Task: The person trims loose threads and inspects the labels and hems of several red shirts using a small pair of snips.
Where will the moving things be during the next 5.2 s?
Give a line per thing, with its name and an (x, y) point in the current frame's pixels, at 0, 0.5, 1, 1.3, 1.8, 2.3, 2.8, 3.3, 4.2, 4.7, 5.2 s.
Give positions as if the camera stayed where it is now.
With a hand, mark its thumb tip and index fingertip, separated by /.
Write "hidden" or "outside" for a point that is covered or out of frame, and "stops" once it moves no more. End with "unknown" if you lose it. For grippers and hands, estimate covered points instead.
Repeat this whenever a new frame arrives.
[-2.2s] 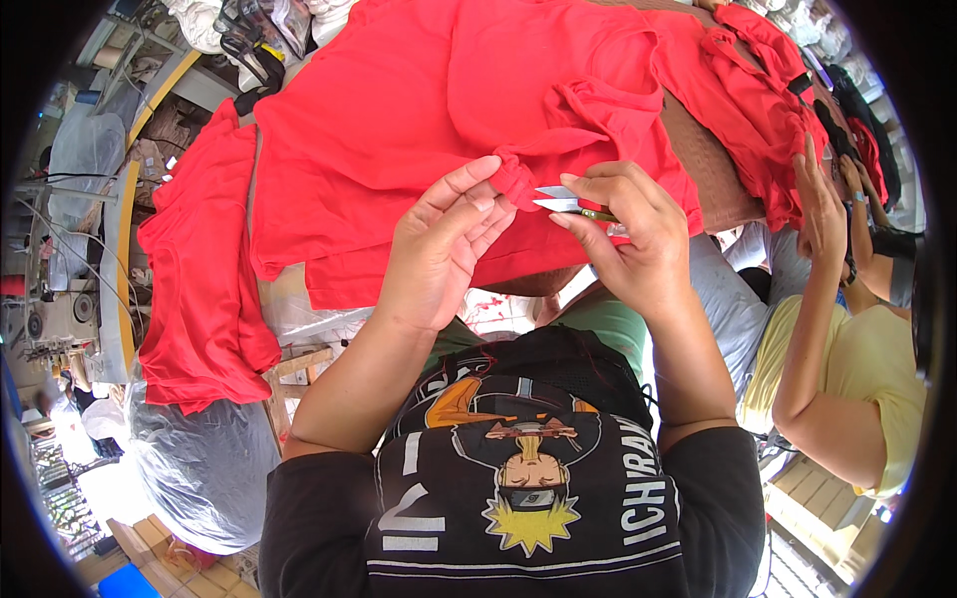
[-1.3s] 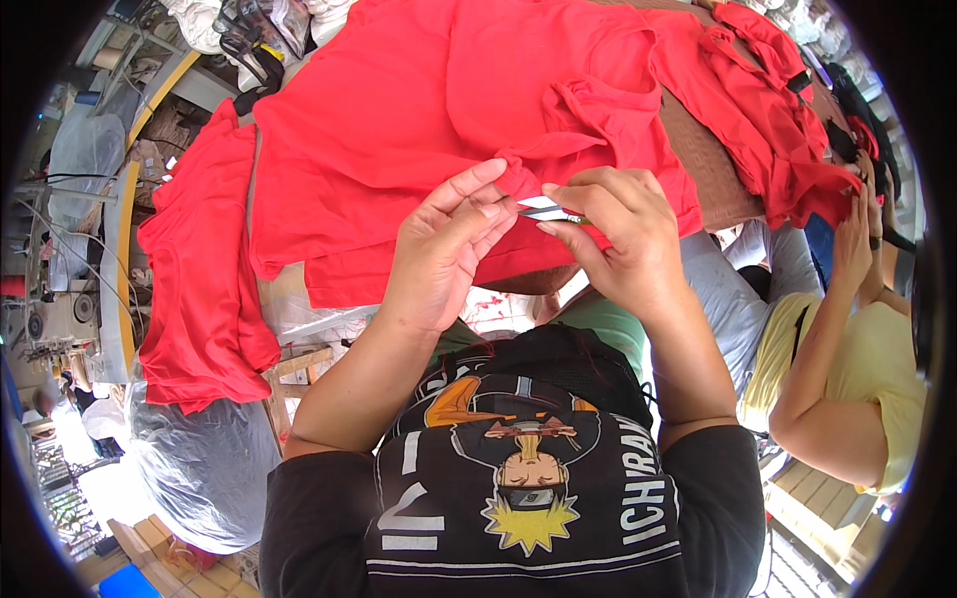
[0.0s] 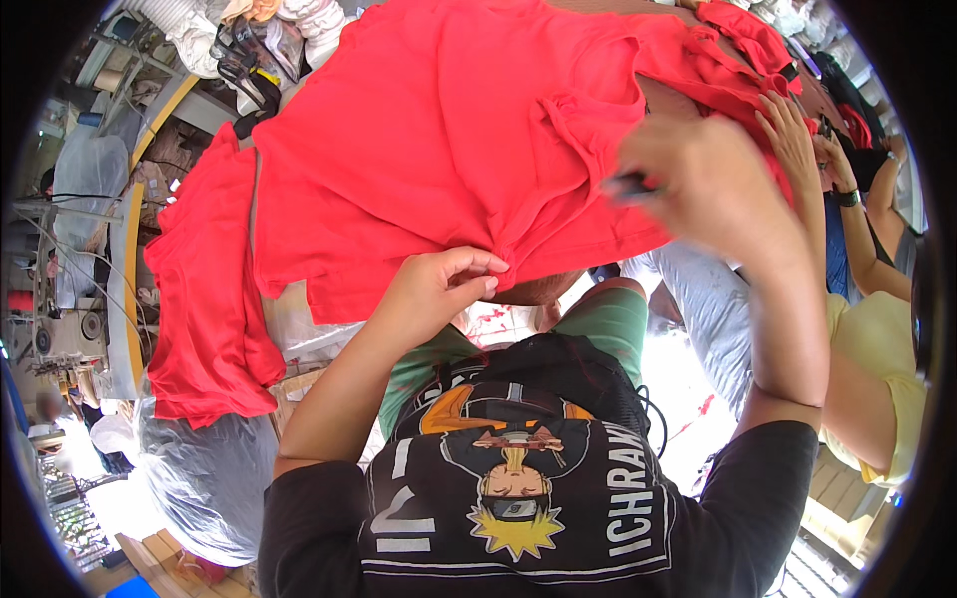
small thread snips: (628, 187) (612, 174) (669, 186) (651, 218) (614, 229) (534, 247) (590, 227) (723, 249) (553, 247) (556, 245) (542, 263)
red T-shirt with logo: (531, 135) (551, 131) (531, 133) (516, 167) (512, 151) (515, 138) (551, 121) (499, 174) (499, 174) (505, 185) (502, 186)
left hand: (490, 281)/(498, 268) (545, 127)/(522, 112) (417, 157)/(411, 152) (459, 276)/(457, 265) (303, 553)/(380, 533) (416, 506)/(453, 502) (488, 5)/outside (328, 255)/(332, 239) (498, 264)/(500, 254) (501, 273)/(497, 260) (495, 301)/(499, 289)
right hand: (632, 182)/(656, 174) (602, 186)/(616, 172) (643, 187)/(649, 162) (632, 225)/(633, 204) (616, 240)/(601, 212) (547, 263)/(527, 210) (592, 235)/(590, 213) (711, 260)/(695, 225) (551, 261)/(551, 241) (556, 260)/(554, 237) (544, 277)/(544, 253)

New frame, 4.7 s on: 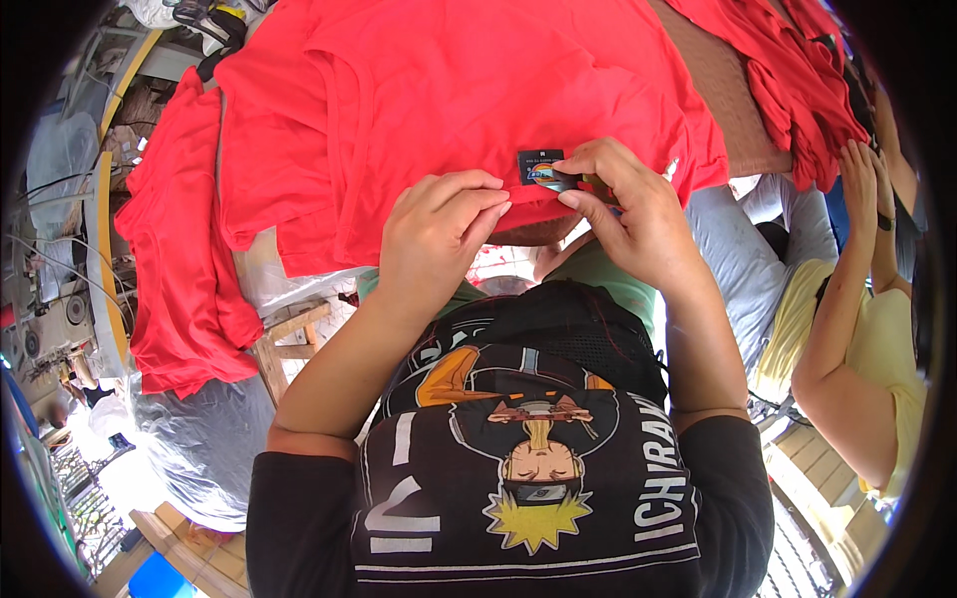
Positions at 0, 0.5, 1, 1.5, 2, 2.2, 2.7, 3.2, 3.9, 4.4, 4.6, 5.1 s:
small thread snips: (571, 181) (553, 202) (525, 200) (596, 173) (681, 98) (677, 93) (642, 116) (634, 110) (590, 121) (617, 113) (608, 133) (587, 134)
red T-shirt with logo: (508, 105) (504, 106) (500, 103) (512, 100) (514, 95) (513, 90) (505, 67) (521, 68) (522, 57) (510, 59) stops
left hand: (501, 213)/(497, 196) (495, 247)/(500, 233) (502, 259)/(501, 248) (480, 229)/(474, 212) (429, 107)/(429, 100) (439, 103)/(436, 104) (565, 141)/(556, 112) (539, 100)/(534, 101) (563, 132)/(546, 109) (541, 129)/(537, 124) (541, 124)/(537, 118) (546, 125)/(543, 117)
right hand: (571, 199)/(569, 171) (555, 220)/(557, 191) (537, 212)/(537, 193) (568, 192)/(581, 148) (632, 113)/(632, 96) (637, 100)/(643, 105) (605, 119)/(626, 138) (601, 112)/(613, 100) (565, 128)/(572, 113) (605, 130)/(608, 103) (609, 143)/(607, 124) (598, 143)/(597, 129)

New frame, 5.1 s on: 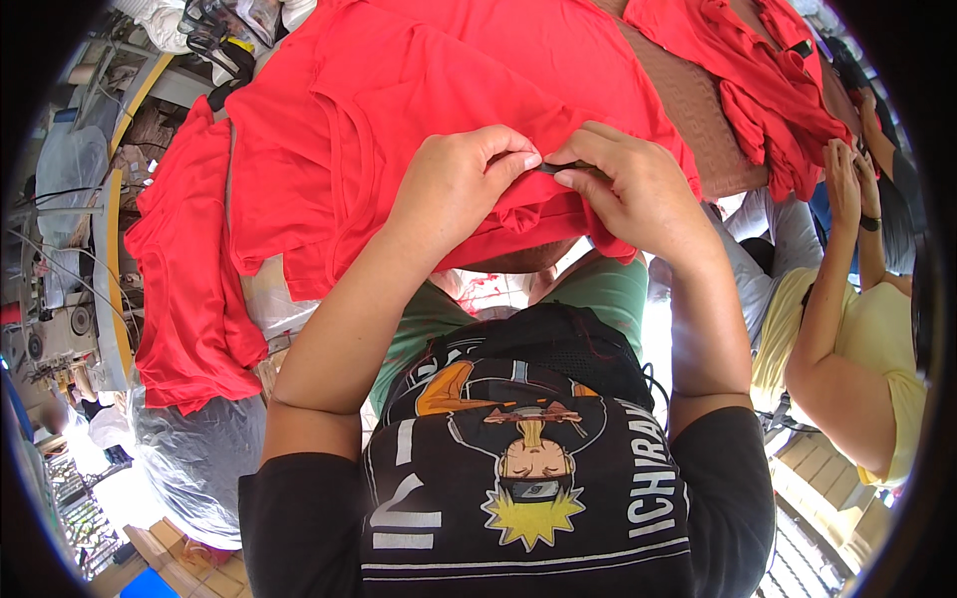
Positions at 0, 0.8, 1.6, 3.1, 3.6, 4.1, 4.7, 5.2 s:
small thread snips: (559, 167) (632, 140) (678, 151) (564, 191) (560, 203) (598, 180) (545, 206) (545, 210)
red T-shirt with logo: (493, 105) (439, 142) (496, 130) (504, 121) (501, 129) stops
left hand: (524, 161)/(522, 153) (330, 226)/(319, 217) (435, 195)/(420, 162) (515, 205)/(516, 194) (510, 195)/(510, 193) (448, 282)/(439, 267) (501, 192)/(496, 186) (492, 201)/(494, 187)
right hand: (569, 175)/(569, 162) (601, 134)/(609, 117) (640, 133)/(638, 118) (545, 202)/(552, 182) (558, 212)/(559, 192) (578, 192)/(580, 171) (513, 223)/(526, 194) (533, 222)/(525, 193)

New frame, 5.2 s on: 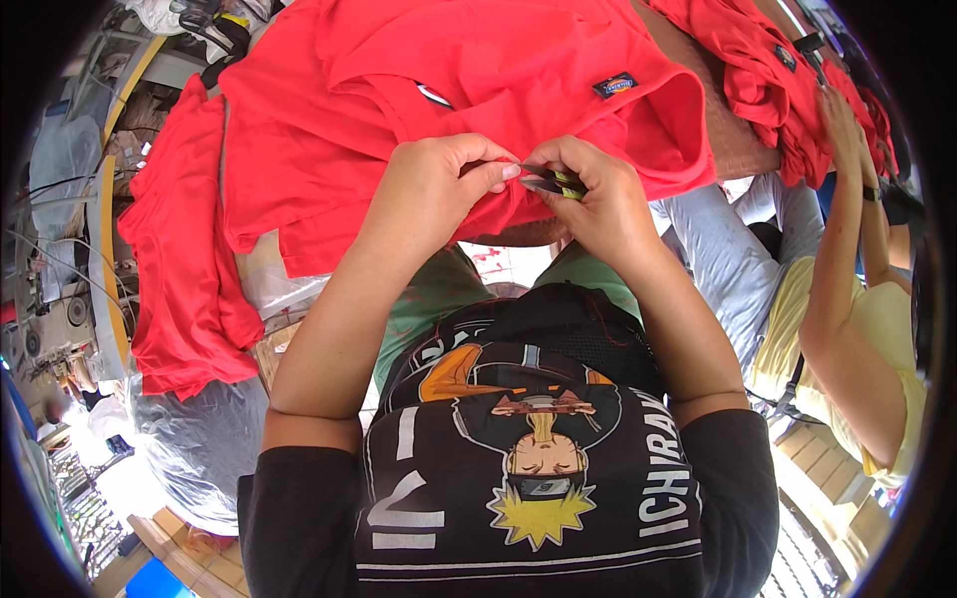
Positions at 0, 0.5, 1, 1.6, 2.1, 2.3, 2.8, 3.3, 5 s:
small thread snips: (556, 181) (566, 165) (557, 171) (585, 160) (584, 182) (583, 182) (550, 197) (548, 189) (582, 166)
left hand: (500, 170)/(502, 156) (504, 160)/(500, 160) (512, 162)/(509, 159) (502, 225)/(485, 210) (512, 215)/(502, 201) (516, 219)/(506, 206) (512, 210)/(509, 199) (470, 210)/(465, 178) (402, 285)/(382, 298)
right hand: (544, 193)/(536, 163) (546, 184)/(558, 160) (544, 182)/(557, 166) (575, 178)/(578, 144) (578, 195)/(582, 173) (579, 195)/(582, 173) (564, 205)/(559, 182) (536, 206)/(541, 179) (549, 191)/(562, 163)

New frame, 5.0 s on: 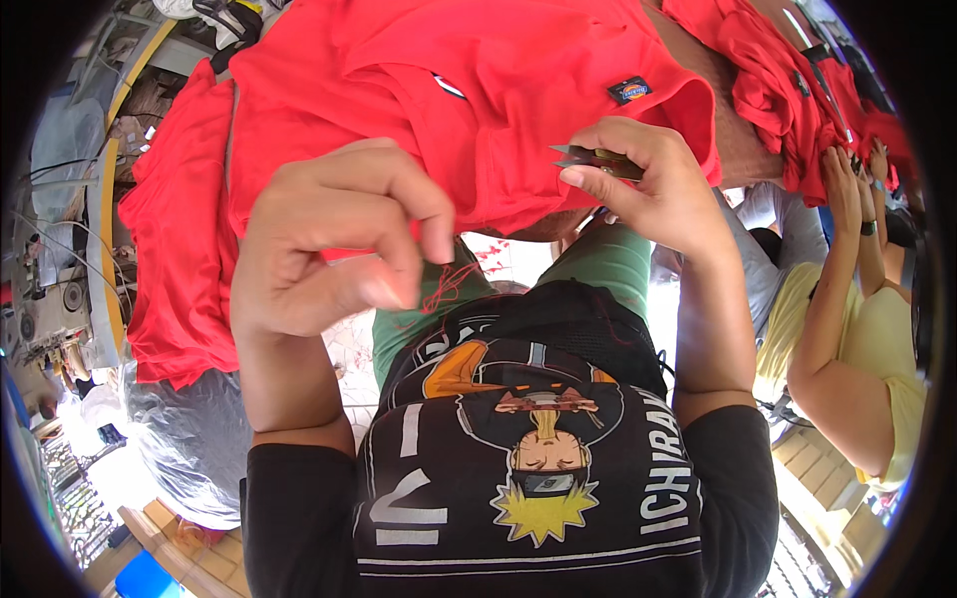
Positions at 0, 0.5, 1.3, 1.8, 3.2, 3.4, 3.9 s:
small thread snips: (595, 160) (564, 177) (584, 147) (557, 155) (500, 196) (497, 193) (532, 142)
red T-shirt with logo: (520, 102) (518, 102) (519, 97) (516, 93) (551, 65) stops
left hand: (431, 258)/(400, 279) (502, 216)/(469, 171) (437, 131)/(448, 128) (450, 128)/(474, 139) (449, 217)/(452, 183) (444, 203)/(449, 171) (436, 166)/(431, 158)
right hand: (563, 183)/(575, 157) (548, 193)/(549, 173) (555, 153)/(567, 153) (543, 176)/(546, 144) (495, 215)/(483, 158) (500, 209)/(483, 162) (503, 158)/(509, 145)

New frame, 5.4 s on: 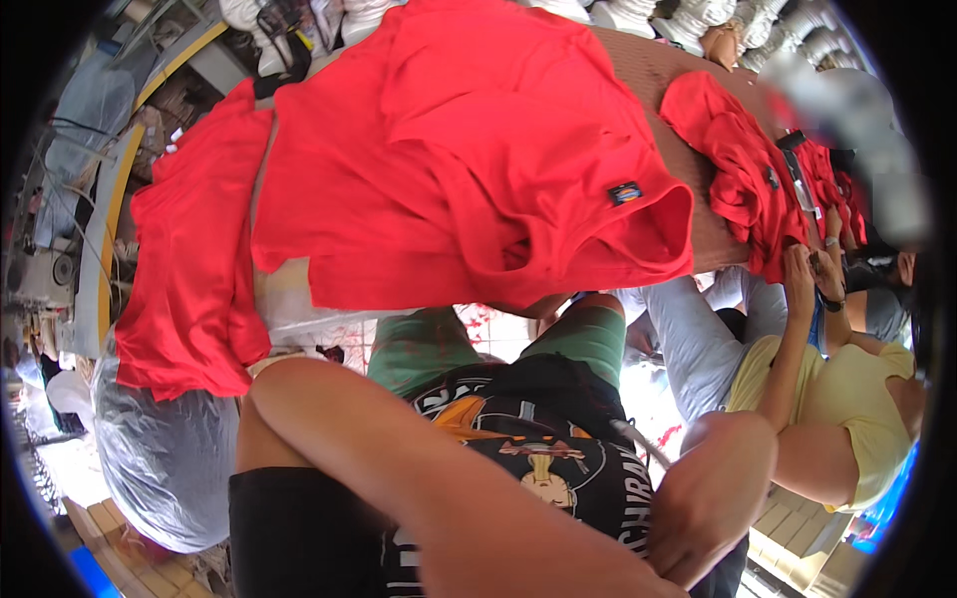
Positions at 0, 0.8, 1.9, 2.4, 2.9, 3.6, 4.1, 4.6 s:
small thread snips: hidden (648, 352) (547, 202) (638, 202) (621, 212) (621, 241) (612, 251) (649, 223)
red T-shirt with logo: (531, 164) (584, 144) (607, 138) (561, 137) (536, 140) (538, 146) (542, 151) (555, 161)
left hand: outside (509, 283)/(502, 235) (523, 231)/(529, 221) (547, 241)/(553, 197) (548, 252)/(555, 209) (565, 238)/(561, 240) (568, 242)/(567, 240) (538, 294)/(511, 284)
right hand: (721, 587)/(687, 591) (646, 430)/(607, 411) (538, 223)/(516, 219) (599, 203)/(589, 197) (577, 221)/(574, 213) (601, 256)/(604, 233) (594, 262)/(593, 246) (623, 234)/(629, 214)

